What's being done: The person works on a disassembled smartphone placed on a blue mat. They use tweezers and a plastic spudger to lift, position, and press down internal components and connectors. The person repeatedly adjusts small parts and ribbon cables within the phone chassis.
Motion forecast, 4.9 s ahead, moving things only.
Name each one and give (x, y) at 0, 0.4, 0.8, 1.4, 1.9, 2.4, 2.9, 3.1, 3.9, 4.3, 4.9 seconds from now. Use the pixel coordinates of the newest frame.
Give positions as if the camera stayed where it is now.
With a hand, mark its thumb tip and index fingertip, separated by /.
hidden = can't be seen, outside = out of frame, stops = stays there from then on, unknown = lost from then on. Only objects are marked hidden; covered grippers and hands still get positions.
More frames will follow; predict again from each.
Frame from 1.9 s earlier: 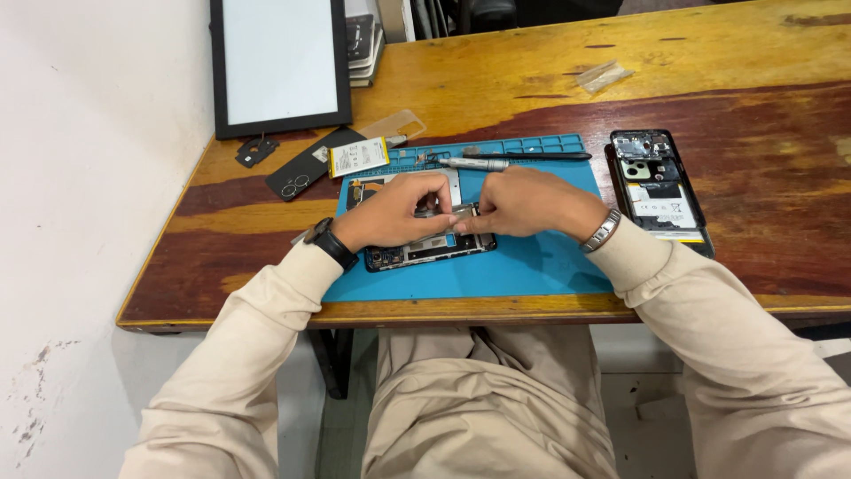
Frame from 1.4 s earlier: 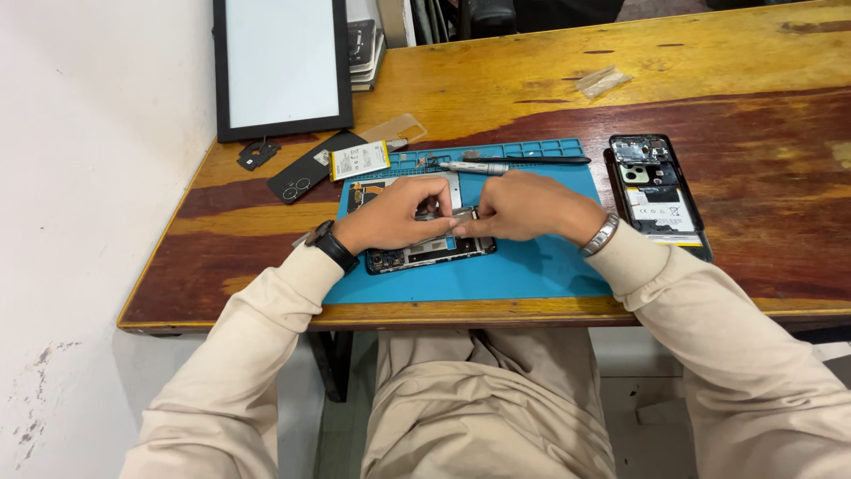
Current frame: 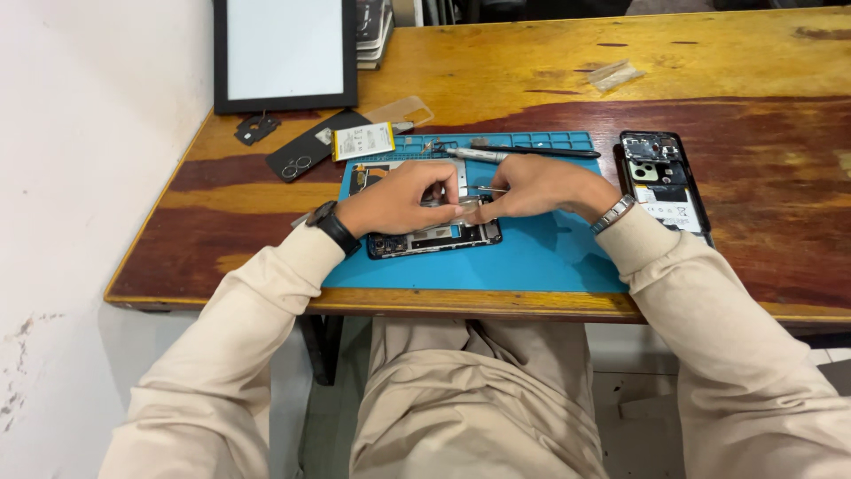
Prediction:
right hand: (472, 225)/(518, 217) (471, 225)/(520, 216) (469, 226)/(516, 212) (472, 227)/(513, 212) (465, 225)/(516, 208) (472, 224)/(519, 204) stops

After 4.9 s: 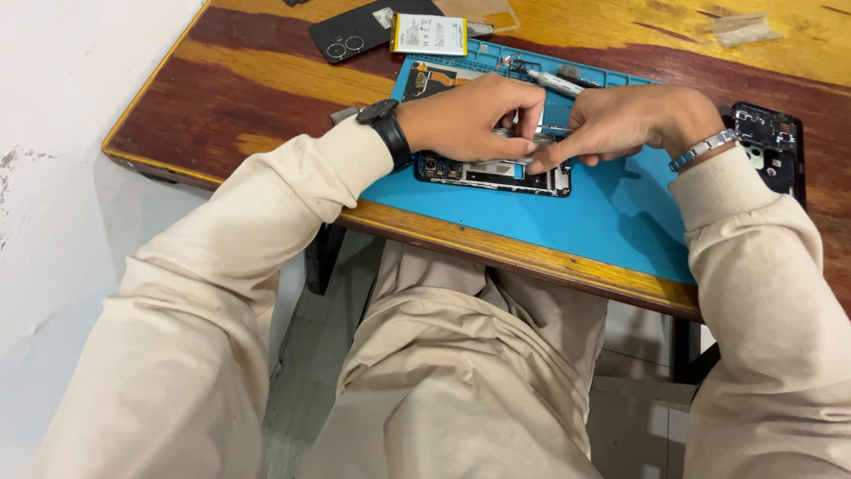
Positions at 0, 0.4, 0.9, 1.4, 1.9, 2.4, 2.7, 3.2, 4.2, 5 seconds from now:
blue tweezers with pale tips: (558, 132) (556, 131) (560, 132) hidden hidden hidden hidden hidden (555, 157) (551, 164)
right hand: (534, 174)/(594, 163) (529, 176)/(597, 165) (536, 168)/(596, 170) (551, 173)/(588, 193) (537, 177)/(590, 193) (538, 179)/(582, 196) (540, 173)/(577, 190) (540, 178)/(570, 183) (547, 183)/(551, 172) (533, 186)/(538, 178)

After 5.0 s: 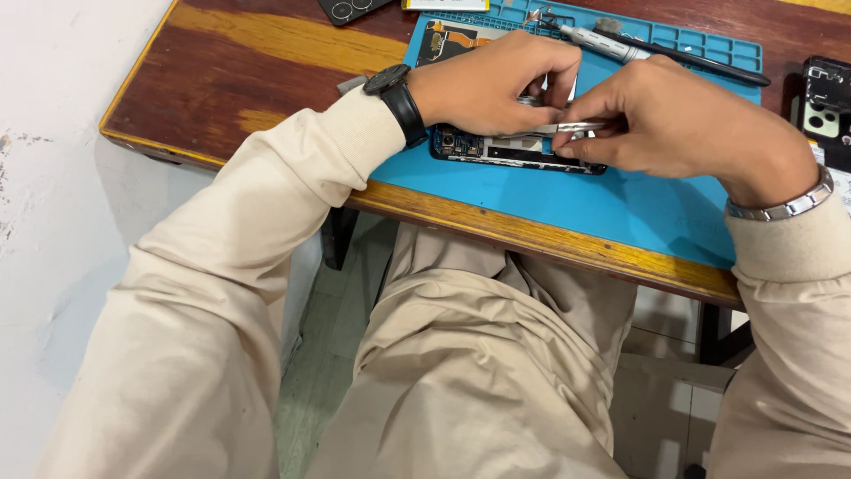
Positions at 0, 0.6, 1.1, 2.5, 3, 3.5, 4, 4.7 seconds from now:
blue tweezers with pale tips: (584, 128) (599, 118) (574, 135) (568, 137) (573, 131) (596, 115) (600, 92) (582, 105)
right hand: (562, 153)/(568, 144) (577, 143)/(591, 130) (580, 152)/(563, 139) (575, 153)/(562, 141) (583, 146)/(575, 135) (588, 137)/(591, 111) (582, 124)/(569, 133) (594, 109)/(604, 134)

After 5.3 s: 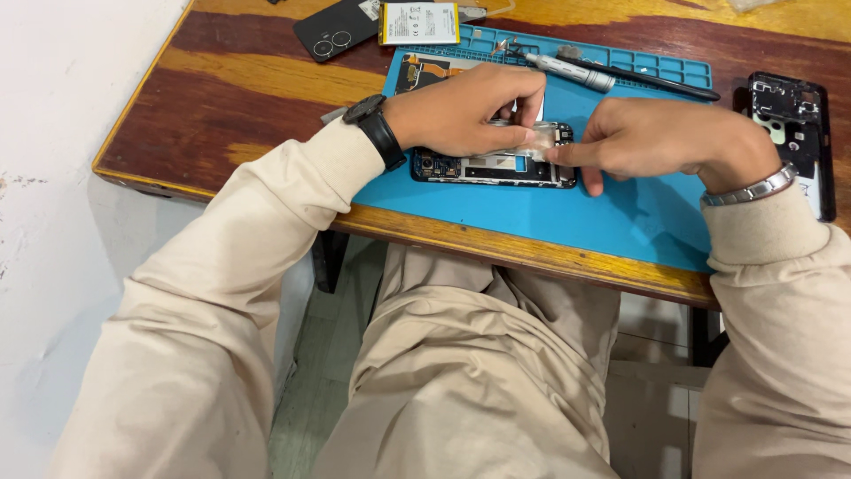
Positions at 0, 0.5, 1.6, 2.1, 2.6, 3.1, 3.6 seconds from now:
open black smartphone chassis: (493, 153) (491, 154) (493, 159) (497, 159) (494, 159) (495, 161) (492, 176)
blue tweezers with pale tips: hidden hidden (545, 148) (583, 116) (582, 159) (600, 84) (587, 84)
left hand: (537, 146)/(521, 122) (530, 146)/(516, 125) (525, 143)/(515, 124) (535, 148)/(521, 128) (533, 153)/(515, 130) (533, 153)/(518, 133) (536, 172)/(524, 151)
right hand: (543, 161)/(600, 188) (532, 161)/(592, 193) (538, 170)/(524, 161) (559, 142)/(605, 136) (574, 163)/(622, 151) (601, 97)/(583, 94) (614, 65)/(614, 27)

